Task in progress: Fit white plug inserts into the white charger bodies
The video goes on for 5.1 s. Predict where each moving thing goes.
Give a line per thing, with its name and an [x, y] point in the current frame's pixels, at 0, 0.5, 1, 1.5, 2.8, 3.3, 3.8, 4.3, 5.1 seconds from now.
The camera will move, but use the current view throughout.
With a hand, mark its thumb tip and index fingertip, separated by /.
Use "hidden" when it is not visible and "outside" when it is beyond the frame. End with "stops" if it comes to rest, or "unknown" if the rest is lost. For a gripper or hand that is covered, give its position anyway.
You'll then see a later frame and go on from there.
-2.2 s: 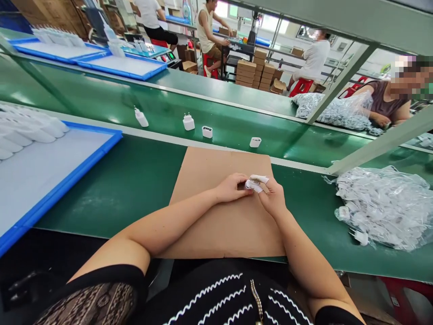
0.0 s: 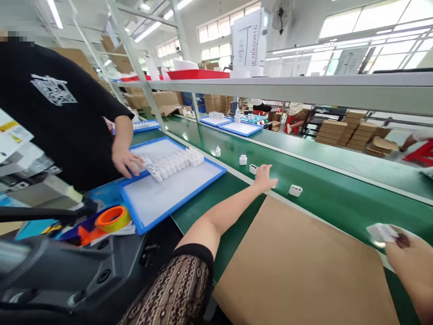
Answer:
white charger body: [384, 234] [355, 224] stops
white charger body: [254, 169] [256, 167] [281, 201] [343, 289] [323, 275] stops
white charger body: [295, 190] [295, 190] [286, 189] [354, 299] [344, 289] [342, 285] [341, 284] [348, 290] [343, 286]
white two-pin plug insert: [373, 232] [351, 218] stops
white two-pin plug insert: hidden hidden hidden hidden [401, 309] [369, 289] [360, 287] [382, 305] [358, 291]
left hand: [277, 181]/[273, 168] [262, 169]/[260, 165] [291, 195]/[290, 192] [358, 315]/[353, 298] [341, 299]/[338, 284] [345, 304]/[338, 281] [346, 301]/[339, 280] [346, 304]/[331, 284] [344, 302]/[334, 283]

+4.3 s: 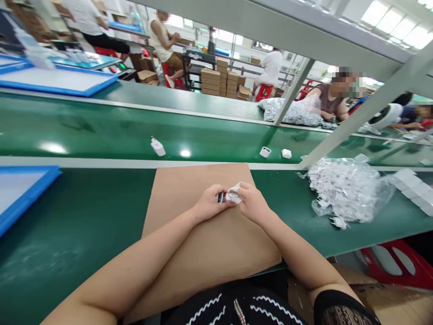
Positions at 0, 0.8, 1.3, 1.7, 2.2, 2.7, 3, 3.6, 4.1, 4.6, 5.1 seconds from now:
white charger body: [221, 197] [219, 196] [222, 196] [221, 193] [223, 188] stops
white charger body: [230, 196] [226, 197] [229, 196] [234, 171] [213, 149] [201, 147] stops
white charger body: [265, 152] [265, 152] [265, 152] [265, 152] [265, 152] [265, 152] [265, 152] [200, 144] [244, 213] [243, 208] [242, 207]
white two-pin plug insert: [233, 194] [219, 198] [228, 197] [236, 168] [212, 143] [200, 141] stops
white two-pin plug insert: hidden hidden hidden hidden hidden hidden hidden [300, 193] [259, 188] [252, 201] [254, 196]
left hand: [237, 202]/[229, 197] [235, 202]/[230, 195] [236, 202]/[230, 195] [225, 200]/[224, 179] [223, 193]/[225, 182] [226, 193]/[226, 183] [225, 186]/[223, 174] [214, 149]/[210, 141] [249, 216]/[243, 205] [247, 213]/[244, 206] [246, 212]/[245, 202]
right hand: [239, 198]/[233, 198] [242, 195]/[236, 197] [239, 199]/[232, 194] [238, 176]/[233, 160] [212, 152]/[216, 141] [306, 179]/[312, 175] [313, 177]/[313, 174] [296, 193]/[292, 186] [259, 185]/[257, 177] [251, 200]/[251, 191] [257, 195]/[255, 188]

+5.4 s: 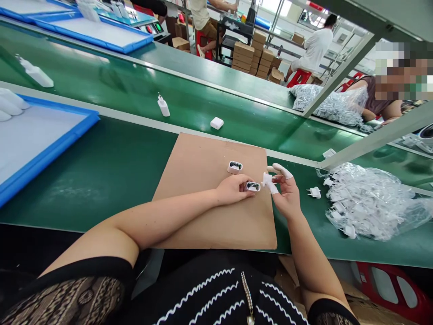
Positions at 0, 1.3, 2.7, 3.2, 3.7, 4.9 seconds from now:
white charger body: [253, 187] [251, 198] [179, 99] stops
white charger body: [216, 123] [216, 123] hidden [234, 170] [245, 193] [240, 194]
white two-pin plug insert: [267, 180] [256, 186] [187, 94] stops
white two-pin plug insert: hidden hidden [308, 189] [306, 186] [266, 195] [239, 192]
left hand: [255, 195]/[254, 186] [255, 193]/[253, 189] [174, 107]/[165, 102] [234, 178]/[244, 164] [247, 203]/[252, 187] [248, 201]/[245, 197]
right hand: [266, 182]/[271, 168] [259, 187]/[253, 177] [302, 189]/[306, 185] [300, 185]/[294, 181] [267, 194]/[271, 184] [256, 197]/[248, 199]

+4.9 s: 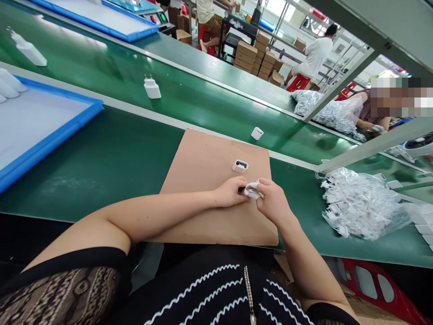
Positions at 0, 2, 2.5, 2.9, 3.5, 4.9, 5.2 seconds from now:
white charger body: [248, 191] [237, 138] [183, 97] [183, 99] [131, 70] stops
white charger body: [257, 133] [257, 133] [257, 133] [223, 100] [261, 180] [252, 187] [252, 187]
white two-pin plug insert: [252, 190] [230, 136] [184, 92] [182, 93] [125, 61] stops
white two-pin plug insert: hidden hidden hidden hidden [297, 179] [262, 182] [260, 184]
left hand: [253, 199]/[249, 195] [231, 144]/[228, 134] [189, 101]/[186, 98] [206, 115]/[200, 97] [260, 188]/[258, 174] [252, 195]/[252, 191] [252, 195]/[253, 190]
right hand: [261, 195]/[254, 197] [343, 185]/[356, 189] unknown

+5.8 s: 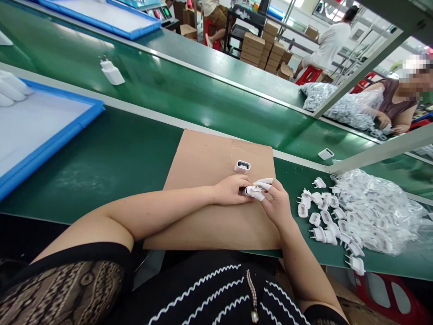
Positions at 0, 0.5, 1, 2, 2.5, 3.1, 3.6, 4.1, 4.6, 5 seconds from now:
white charger body: [242, 167] [242, 167] [242, 167] [242, 167] [242, 167] [242, 167] [255, 185] [253, 183] stops
white charger body: [249, 191] [249, 192] [253, 194] hidden hidden [125, 85] stops
white two-pin plug insert: [254, 190] [253, 191] [257, 193] hidden hidden [116, 73] stops
white two-pin plug insert: hidden hidden hidden [297, 173] [281, 164] [280, 174] [269, 179] [257, 182] stops
right hand: [255, 191]/[254, 185] [256, 191]/[251, 187] [257, 191]/[259, 178] [302, 188]/[306, 180] [288, 178]/[294, 170] [288, 177]/[283, 170] [272, 179]/[268, 177] [262, 184]/[259, 178] [265, 187]/[258, 183] [260, 183]/[262, 171]

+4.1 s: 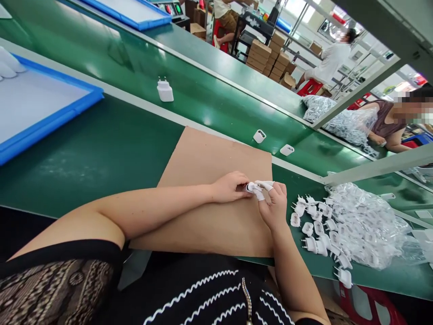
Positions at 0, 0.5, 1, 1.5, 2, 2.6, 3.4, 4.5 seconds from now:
white charger body: [249, 188] [249, 187] [248, 185] [209, 115] [182, 100] stops
white charger body: [259, 136] [259, 136] [259, 136] [259, 136] [216, 118] [241, 184] [250, 188] [256, 192]
white charger body: [287, 150] [287, 150] [287, 150] [287, 150] [287, 150] [287, 150] [287, 150] [231, 191]
white two-pin plug insert: [253, 187] [254, 186] [252, 184] [212, 112] [182, 94] stops
white two-pin plug insert: hidden hidden hidden hidden [296, 189] [279, 193] [265, 186] [269, 192]
left hand: [252, 196]/[252, 190] [252, 196]/[252, 192] [253, 196]/[251, 190] [217, 119]/[215, 114] [232, 128]/[224, 124] [252, 201]/[256, 183] [249, 199]/[261, 186] [244, 207]/[246, 199]
right hand: [259, 189]/[256, 183] [261, 193]/[254, 188] [256, 188]/[259, 176] [299, 204]/[296, 195] [292, 193]/[296, 183] [282, 193]/[278, 185] [264, 184]/[268, 179] [269, 197]/[270, 187]

